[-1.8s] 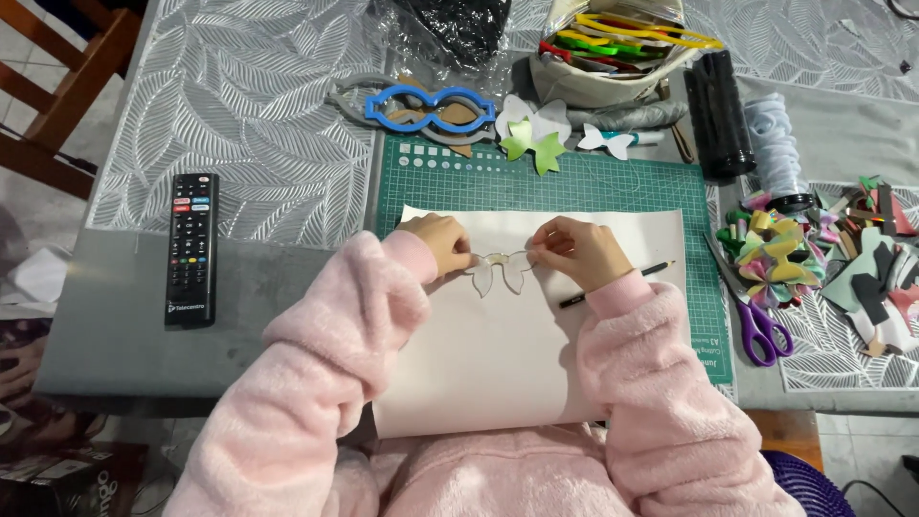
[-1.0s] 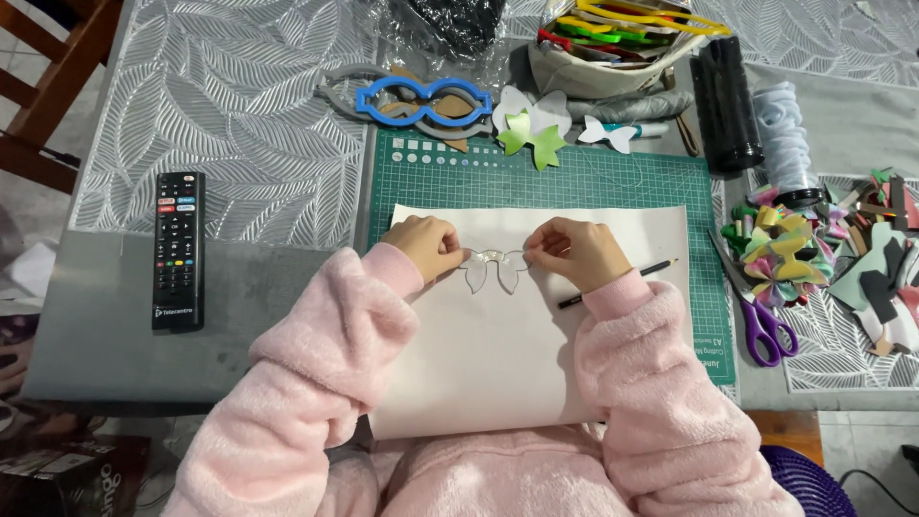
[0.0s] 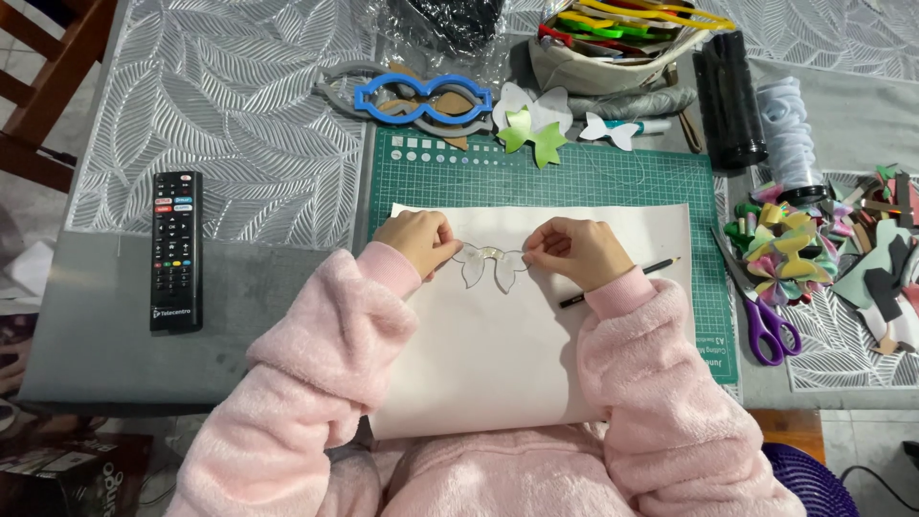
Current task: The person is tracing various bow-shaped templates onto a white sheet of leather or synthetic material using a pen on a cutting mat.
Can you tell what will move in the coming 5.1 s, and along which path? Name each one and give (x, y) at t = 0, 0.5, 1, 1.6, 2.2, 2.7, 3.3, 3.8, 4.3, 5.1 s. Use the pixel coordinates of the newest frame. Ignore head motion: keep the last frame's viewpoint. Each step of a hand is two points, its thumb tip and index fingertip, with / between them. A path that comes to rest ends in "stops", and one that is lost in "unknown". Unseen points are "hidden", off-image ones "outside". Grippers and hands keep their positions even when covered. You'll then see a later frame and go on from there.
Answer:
white bow-shaped template: (490, 261) (486, 260) (487, 260) (487, 260) (490, 256) (493, 259) (493, 257) (492, 239) (351, 317) (423, 420)
black pencil: (619, 281) (619, 281) (619, 281) (619, 281) (619, 281) (619, 281) (619, 281) (637, 278) (791, 350) (638, 182)
white synthetic leather sheet: (510, 323) (510, 323) (510, 323) (510, 323) (510, 323) (510, 323) (510, 323) (510, 323) (510, 323) (528, 321)
left hand: (462, 244)/(444, 254) (459, 244)/(443, 250) (459, 243)/(444, 250) (461, 242)/(444, 251) (508, 322)/(505, 271) (500, 320)/(503, 271) (475, 267)/(469, 231) (472, 239)/(461, 232) (339, 339)/(332, 332) (407, 431)/(401, 423)
right hand: (529, 256)/(534, 249) (527, 257)/(531, 249) (528, 258)/(532, 250) (527, 263)/(533, 254) (538, 252)/(538, 242) (668, 278)/(671, 257) (647, 335)/(642, 309) (634, 293)/(641, 279) (747, 334)/(750, 307) (586, 235)/(593, 193)

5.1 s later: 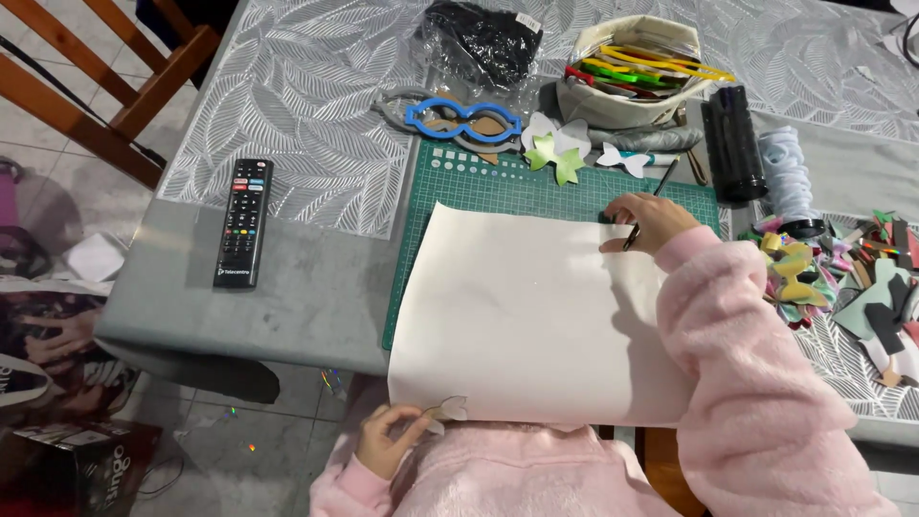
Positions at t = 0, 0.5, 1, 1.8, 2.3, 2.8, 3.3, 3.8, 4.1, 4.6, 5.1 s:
white bow-shaped template: (438, 412) (323, 262) (435, 185) (602, 224) (598, 223) (606, 218) stops
black pencil: (650, 204) (692, 269) (670, 373) (706, 247) (684, 240) (672, 241) (674, 247) (680, 253) (678, 257) (673, 254) (670, 254)
white synthetic leather sheet: (546, 319) (466, 263) (453, 308) (421, 280) stops
left hand: (422, 422)/(417, 414) (308, 272)/(286, 263) (424, 181)/(413, 173) (597, 222)/(580, 220) (587, 224)/(569, 226) (598, 212)/(578, 210) (597, 205)/(586, 201) (598, 205)/(586, 199) (598, 207)/(588, 198) (597, 207)/(586, 196) (593, 208)/(578, 190)
right hand: (602, 246)/(610, 210) (640, 276)/(656, 242) (623, 375)/(634, 328) (669, 240)/(664, 230) (651, 232)/(649, 217) (636, 231)/(643, 215) (645, 235)/(636, 228) (650, 258)/(636, 243) (652, 267)/(634, 251) (651, 268)/(631, 244) (650, 262)/(631, 244)

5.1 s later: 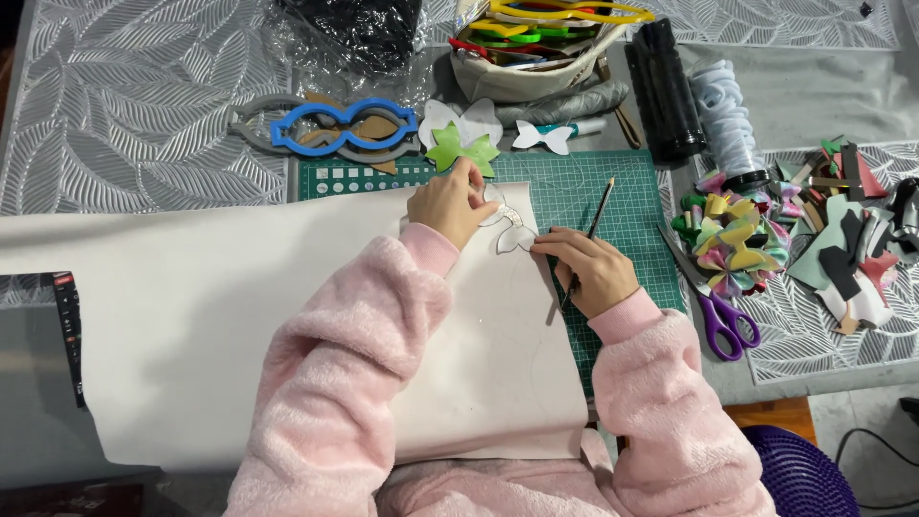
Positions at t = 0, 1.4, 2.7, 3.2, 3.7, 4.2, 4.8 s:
white bow-shaped template: (508, 218) (482, 195) stops
black pencil: (587, 243) (550, 186) (570, 197) (567, 205) (565, 202) (550, 205) (550, 206)
left hand: (496, 207)/(475, 189) (465, 196)/(451, 207) (461, 197)/(448, 211) (458, 196)/(447, 211) (456, 197)/(443, 213) (450, 193)/(438, 206) (503, 241)/(484, 200)
right hand: (563, 262)/(537, 246) (517, 187)/(514, 176) (548, 225)/(518, 191) (551, 225)/(517, 188) (548, 224)/(514, 190) (538, 222)/(508, 192) (530, 228)/(504, 195)

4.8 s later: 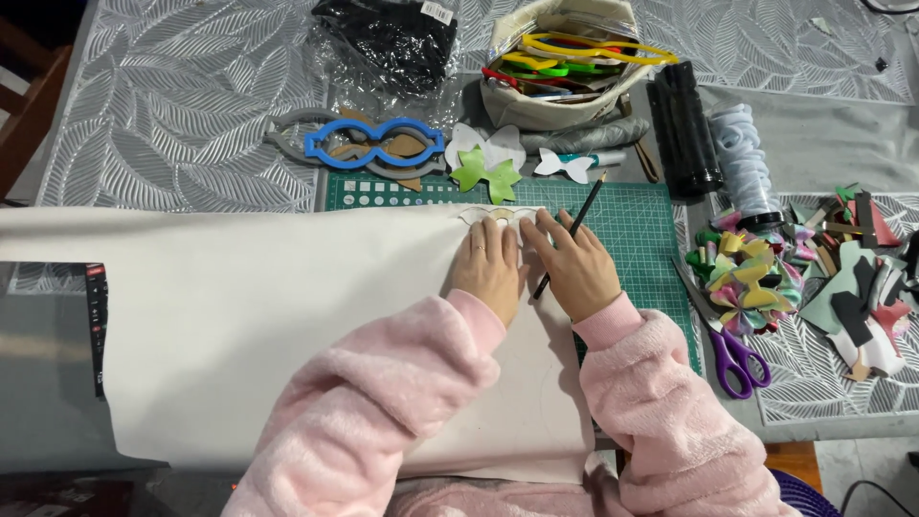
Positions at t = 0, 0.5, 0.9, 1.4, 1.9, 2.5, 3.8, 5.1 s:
black pencil: (570, 234) (572, 237) (583, 233) (622, 196) (538, 165) (575, 216) (590, 203) (563, 193)
left hand: (521, 264)/(505, 224) (521, 268)/(515, 222) (524, 269)/(518, 222) (527, 264)/(524, 219) (524, 268)/(518, 218) (531, 269)/(520, 223) stops
right hand: (549, 254)/(526, 221) (549, 252)/(528, 222) (561, 251)/(538, 222) (602, 183)/(595, 173) (509, 179)/(523, 167) (552, 191)/(550, 181) (550, 176)/(536, 173) (520, 198)/(538, 192)

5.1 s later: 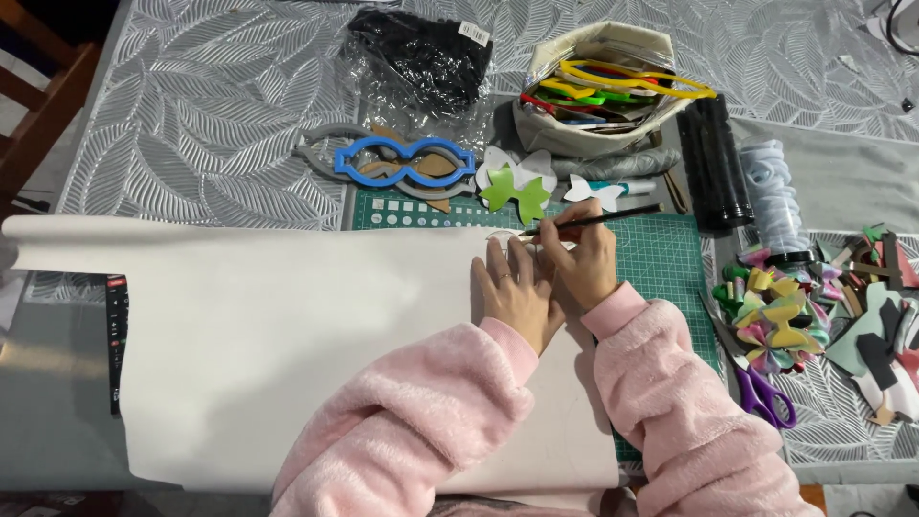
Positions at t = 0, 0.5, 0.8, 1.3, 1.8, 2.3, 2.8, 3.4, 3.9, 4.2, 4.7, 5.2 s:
black pencil: (589, 221) (580, 225) (573, 228) (558, 226) (545, 225) (537, 224) (540, 220) (599, 211) (596, 215) (599, 215) (601, 222) (604, 227)
right hand: (545, 224)/(563, 219) (537, 227)/(554, 224) (532, 229)/(551, 223) (516, 230)/(536, 224) (506, 231)/(525, 225) (497, 231)/(515, 223) (496, 233)/(515, 224) (560, 215)/(575, 212) (551, 221)/(568, 217) (554, 221)/(570, 217) (556, 223)/(572, 221) (560, 224)/(580, 224)

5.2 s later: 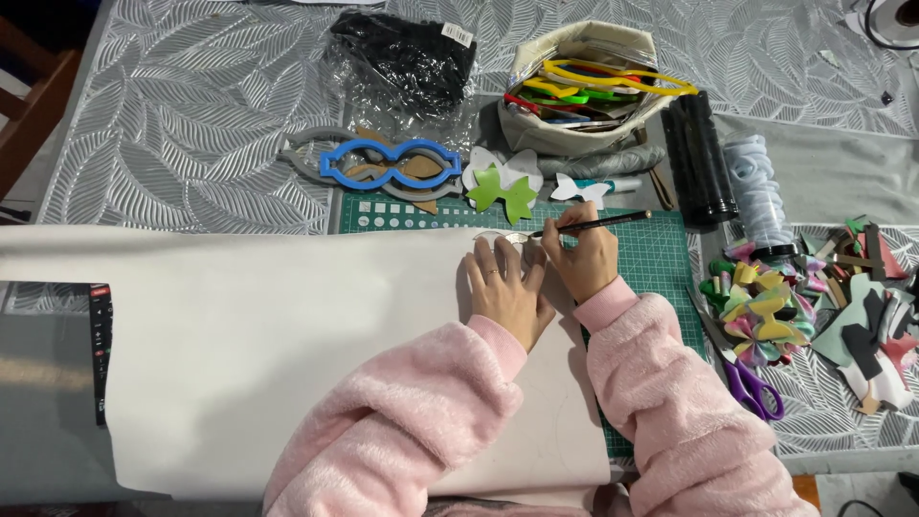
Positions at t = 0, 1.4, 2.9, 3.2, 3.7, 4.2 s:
black pencil: (589, 224) (600, 215) (615, 226) stops
left hand: (542, 294)/(534, 242) (538, 287)/(533, 240) (541, 287)/(542, 237) (541, 286)/(542, 238) (537, 280)/(542, 236) (537, 252)/(544, 240)
right hand: (545, 222)/(565, 222) (556, 222)/(574, 217) (570, 222)/(588, 227) stops

